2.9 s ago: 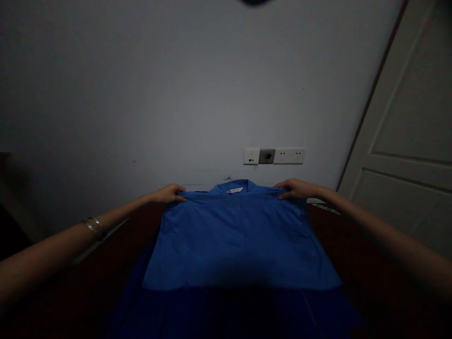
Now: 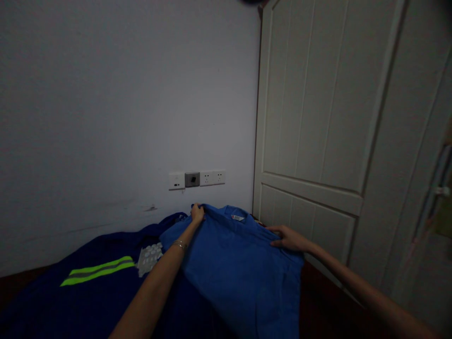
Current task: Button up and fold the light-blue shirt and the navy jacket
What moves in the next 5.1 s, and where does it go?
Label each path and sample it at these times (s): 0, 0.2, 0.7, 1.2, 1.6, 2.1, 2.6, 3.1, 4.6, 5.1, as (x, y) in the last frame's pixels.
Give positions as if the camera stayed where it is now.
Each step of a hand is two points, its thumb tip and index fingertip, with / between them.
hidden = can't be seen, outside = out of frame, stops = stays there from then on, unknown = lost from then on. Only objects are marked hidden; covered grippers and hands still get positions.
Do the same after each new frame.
light-blue shirt: (239, 271) (246, 267) (265, 264) (277, 267) (282, 273) (279, 280) (278, 273) (280, 274) (253, 285) (253, 285)
left hand: (202, 207)/(202, 205) (208, 203)/(208, 202) (229, 201)/(229, 200) (243, 201)/(242, 201) (248, 205)/(249, 205) (253, 219)/(252, 211) unknown
right hand: (271, 246)/(258, 234) (276, 247)/(263, 232) (295, 250)/(283, 232) (309, 254)/(297, 236) (318, 261)/(304, 244) (323, 274)/(316, 264) (284, 296)/(279, 273) outside/(267, 301) (196, 287)/(196, 272) (192, 300)/(193, 285)

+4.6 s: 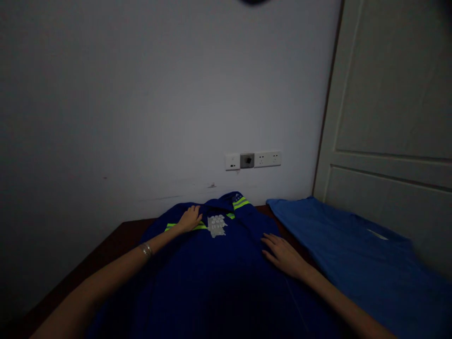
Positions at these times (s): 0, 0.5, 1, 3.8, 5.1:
left hand: (202, 215)/(201, 208) (187, 247)/(187, 238) (187, 250)/(187, 239) (203, 219)/(204, 214) (205, 226)/(206, 222)
right hand: (265, 252)/(261, 241) (261, 261)/(257, 251) (262, 262)/(258, 250) unknown

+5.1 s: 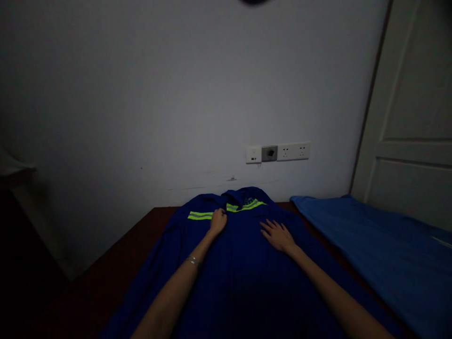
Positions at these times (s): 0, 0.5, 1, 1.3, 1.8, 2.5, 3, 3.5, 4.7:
navy jacket with reflective stripes: (232, 266) (233, 267) (233, 267) (233, 267) (232, 253) (232, 251) (232, 252) (231, 254) (232, 259)
left hand: (225, 215)/(226, 212) (204, 228)/(203, 221) (200, 234)/(200, 225) (205, 224)/(206, 220) (221, 212)/(224, 210) (218, 198)/(220, 197) (212, 190)/(214, 190) (224, 204)/(220, 197) (229, 222)/(231, 222)
right hand: (262, 231)/(261, 223) (264, 233)/(263, 224) (267, 235)/(265, 225) (261, 223)/(258, 218) (233, 215)/(229, 216) (232, 217)/(230, 219) (230, 209)/(226, 211) (234, 222)/(234, 222) (234, 226)/(234, 224)

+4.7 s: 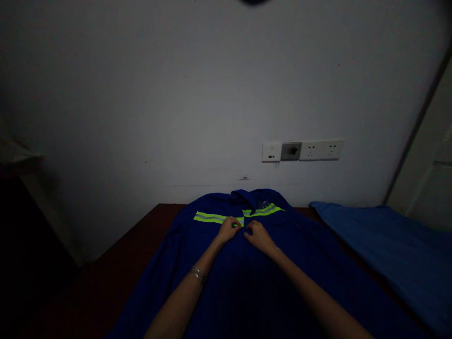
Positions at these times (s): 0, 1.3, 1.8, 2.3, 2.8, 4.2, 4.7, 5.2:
left hand: (240, 227)/(242, 227) (238, 221)/(239, 221) (232, 214)/(233, 216) (233, 218)/(234, 219) (233, 218)/(233, 221) (247, 216)/(248, 217) stops
right hand: (246, 233)/(246, 230) (248, 226)/(246, 220) (232, 221)/(232, 215) (235, 221)/(235, 219) (242, 223)/(243, 222) (258, 214)/(254, 212) unknown

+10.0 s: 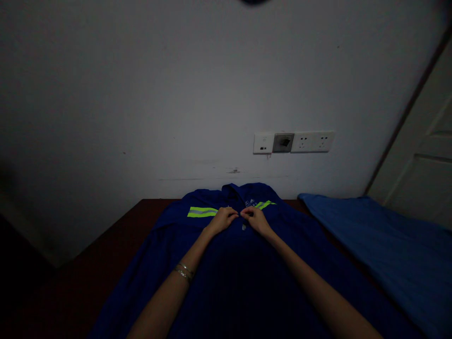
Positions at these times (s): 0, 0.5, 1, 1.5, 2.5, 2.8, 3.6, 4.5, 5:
navy jacket with reflective stripes: (237, 263) (236, 262) (237, 263) (237, 263) (236, 264) (236, 267) (237, 271) stops
left hand: (237, 216)/(240, 217) (237, 216)/(240, 216) (237, 216)/(240, 215) (239, 216)/(239, 213) (228, 206)/(230, 207) (232, 229)/(234, 232) (237, 256)/(239, 253) (235, 248)/(235, 244) (236, 248)/(237, 244)
right hand: (242, 214)/(240, 214) (241, 213)/(239, 215) (241, 213)/(239, 214) (241, 213)/(239, 213) (250, 208)/(248, 209) (249, 225)/(247, 226) (247, 259)/(245, 251) (261, 274)/(253, 277) (246, 244)/(241, 239)

